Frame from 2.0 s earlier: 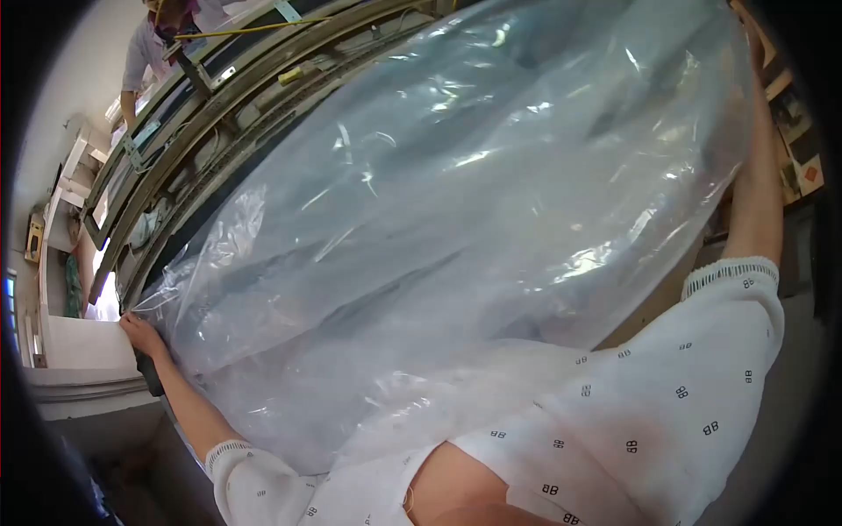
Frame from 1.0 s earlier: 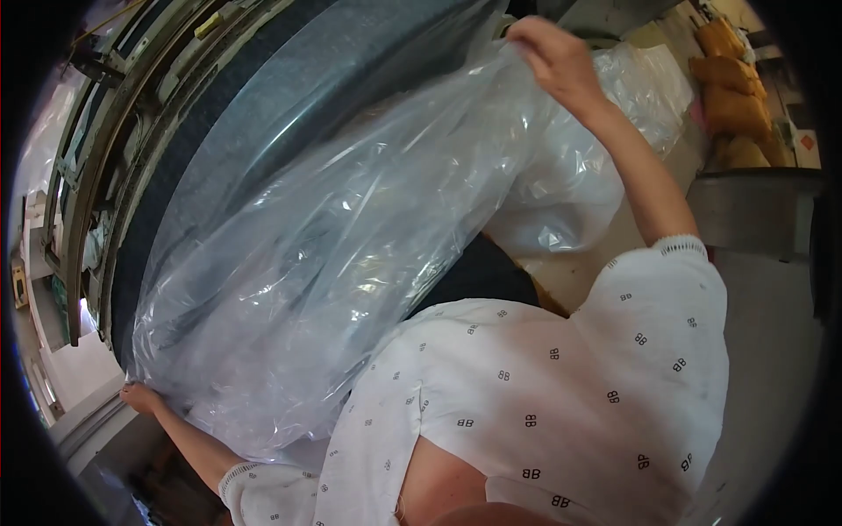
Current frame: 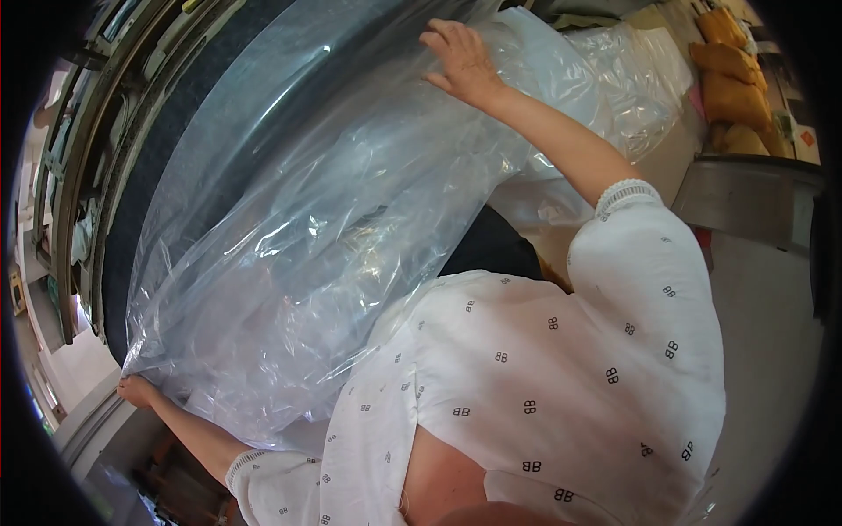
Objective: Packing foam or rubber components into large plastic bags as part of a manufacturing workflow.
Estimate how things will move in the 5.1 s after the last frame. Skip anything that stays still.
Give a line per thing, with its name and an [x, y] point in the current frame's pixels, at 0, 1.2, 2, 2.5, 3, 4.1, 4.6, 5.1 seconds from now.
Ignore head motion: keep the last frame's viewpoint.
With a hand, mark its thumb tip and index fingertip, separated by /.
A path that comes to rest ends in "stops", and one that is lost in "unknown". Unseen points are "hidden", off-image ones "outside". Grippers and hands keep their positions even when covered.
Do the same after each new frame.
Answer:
large clear plastic bag: [309, 224] [311, 199] [308, 212] [289, 247] [273, 202] [231, 202] [224, 221] [245, 254]
left hand: [120, 380]/[122, 381] [123, 382]/[124, 384] [131, 406]/[131, 402] [166, 455]/[163, 447] [94, 324]/[97, 323] [100, 347]/[100, 340] [87, 356]/[92, 347] [128, 413]/[124, 406]
right hand: [430, 71]/[424, 39] outside outside outside outside outside outside outside

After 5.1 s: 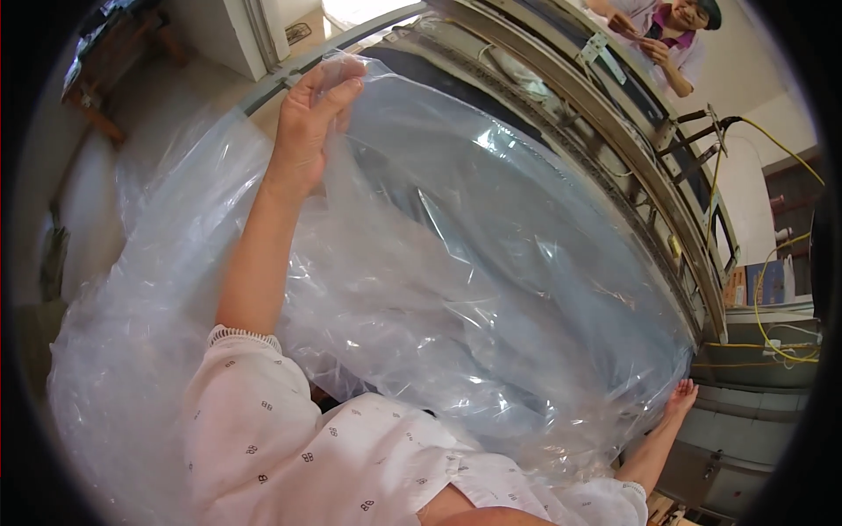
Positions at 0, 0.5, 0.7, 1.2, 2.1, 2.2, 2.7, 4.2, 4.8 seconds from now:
large clear plastic bag: [474, 276] [527, 325] [470, 295] [571, 389] [585, 383] [587, 387] [539, 361] [576, 350] [545, 309]
left hand: [355, 80]/[362, 71] [212, 46]/[215, 52] [234, 48]/[212, 57] [590, 252]/[590, 241] [494, 201]/[484, 199] [497, 197]/[488, 195] [503, 194]/[494, 189] [413, 104]/[421, 101] [534, 97]/[520, 90]
right hand: [698, 383]/[690, 378] [696, 368]/[691, 352] [670, 454]/[668, 444] [610, 434]/[604, 422] [632, 409]/[661, 392] [664, 396]/[681, 389] [660, 394]/[672, 389] [712, 306]/[709, 303] [681, 294]/[681, 297]

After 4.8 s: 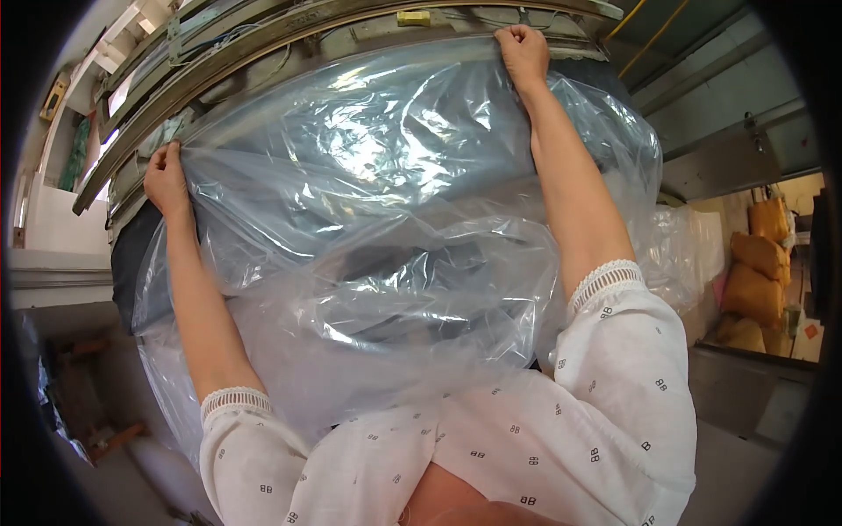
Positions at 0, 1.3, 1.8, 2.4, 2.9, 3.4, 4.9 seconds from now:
large clear plastic bag: [375, 224] [377, 278] [485, 378] [420, 390] [324, 328] [443, 226] [321, 251]
left hand: [175, 142]/[172, 147] [128, 241]/[117, 230] [542, 267]/[545, 249] [418, 341]/[440, 344] unknown
right hand: [498, 34]/[505, 35] [574, 163]/[555, 185] [569, 288]/[527, 290] [487, 336]/[449, 306] [566, 172]/[558, 165] [792, 181]/[794, 147] [481, 281]/[489, 244]

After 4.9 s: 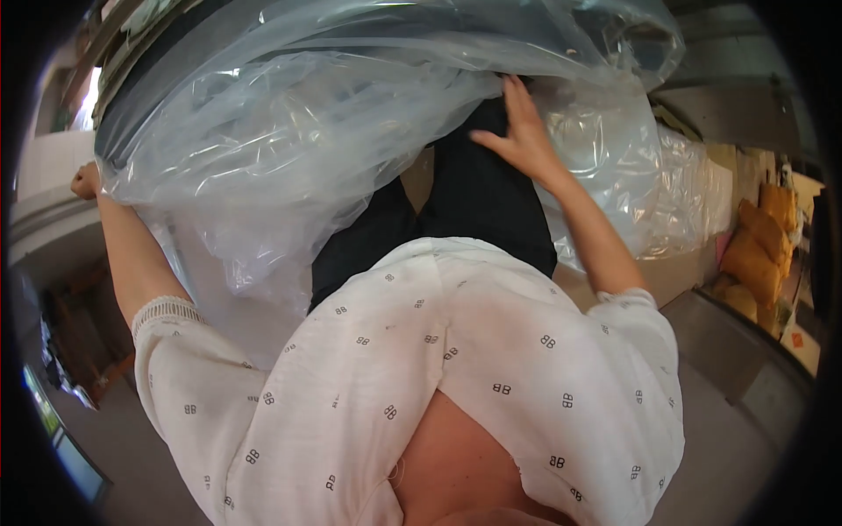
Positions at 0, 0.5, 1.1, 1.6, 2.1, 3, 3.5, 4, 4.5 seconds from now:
large clear plastic bag: [316, 125] [374, 89] [330, 77] [474, 47] [437, 70] [385, 65] [330, 80] [352, 63] [329, 62]
left hand: [81, 173]/[83, 176] [104, 124]/[103, 126] [87, 147]/[87, 149] [91, 158]/[91, 162] [83, 200]/[82, 206] [66, 259]/[65, 252] [98, 115]/[101, 115] [104, 99]/[103, 101] [85, 130]/[91, 125]
right hand: [491, 125]/[501, 88] [733, 82]/[722, 57] [627, 162]/[618, 163] unknown

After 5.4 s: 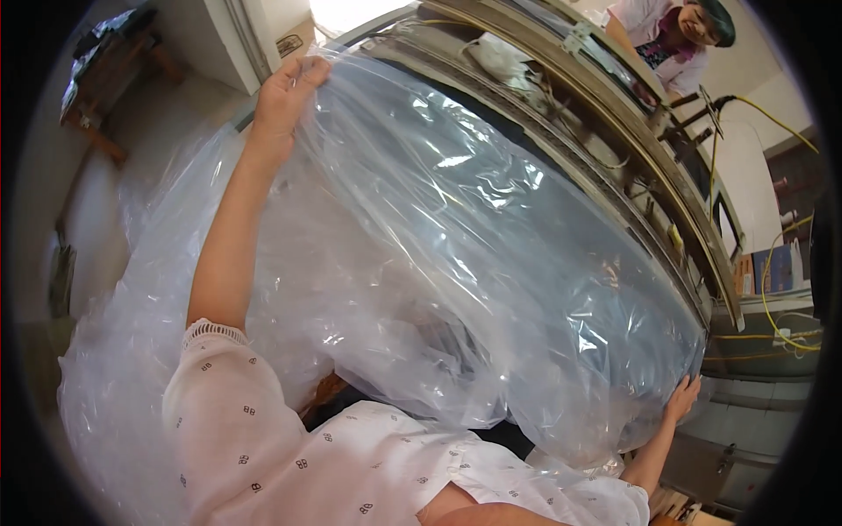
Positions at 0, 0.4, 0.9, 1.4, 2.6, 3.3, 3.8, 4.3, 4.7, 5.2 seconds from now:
large clear plastic bag: [480, 270] [476, 299] [545, 333] [563, 356] [543, 288] [569, 295] [516, 285] [440, 260] stops
large clear plastic bag: hidden hidden hidden hidden hidden hidden hidden [208, 267] [202, 265] [190, 265]
left hand: [318, 61]/[328, 67] [274, 81]/[279, 71] [401, 68]/[408, 53] [355, 162]/[347, 155] [474, 71]/[468, 69] [456, 63]/[439, 63] [475, 126]/[468, 91] [230, 222]/[220, 226] [221, 225]/[217, 227] [165, 234]/[172, 237]
right hand: [688, 378]/[698, 376] [683, 382]/[692, 378] [661, 364]/[676, 355] [651, 355]/[666, 335] [690, 299]/[689, 300] [705, 312]/[700, 317] [667, 326]/[672, 314] [673, 327]/[679, 316] [685, 302]/[691, 289] [683, 277]/[682, 252]

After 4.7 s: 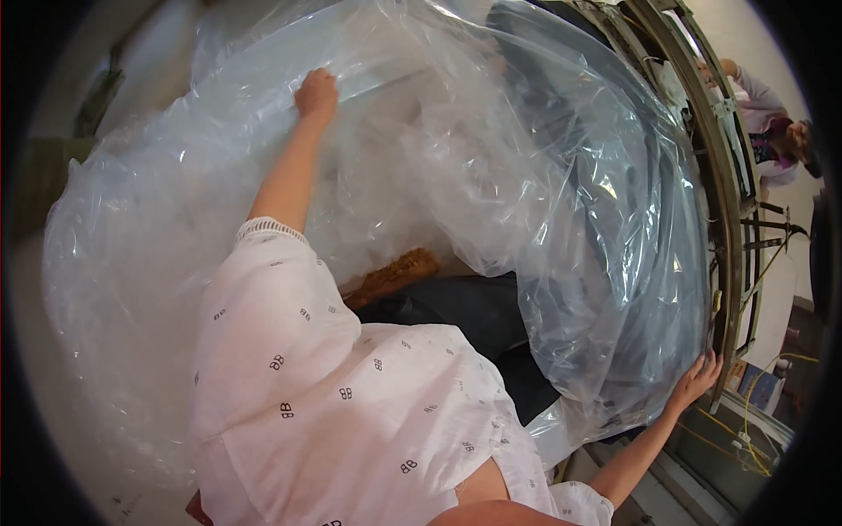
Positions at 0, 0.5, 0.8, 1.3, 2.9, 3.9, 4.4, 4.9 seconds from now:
large clear plastic bag: [289, 112] [277, 106] [289, 106] [373, 265] [587, 500] [622, 472] [530, 513] outside
left hand: [332, 79]/[325, 81] [264, 65]/[270, 71] [306, 87]/[300, 78] [455, 482]/[496, 482] [692, 488]/[699, 481] unknown
right hand: [705, 358]/[712, 352] [730, 330]/[735, 312] [682, 272]/[679, 245] [428, 152]/[431, 125] outside outside outside outside

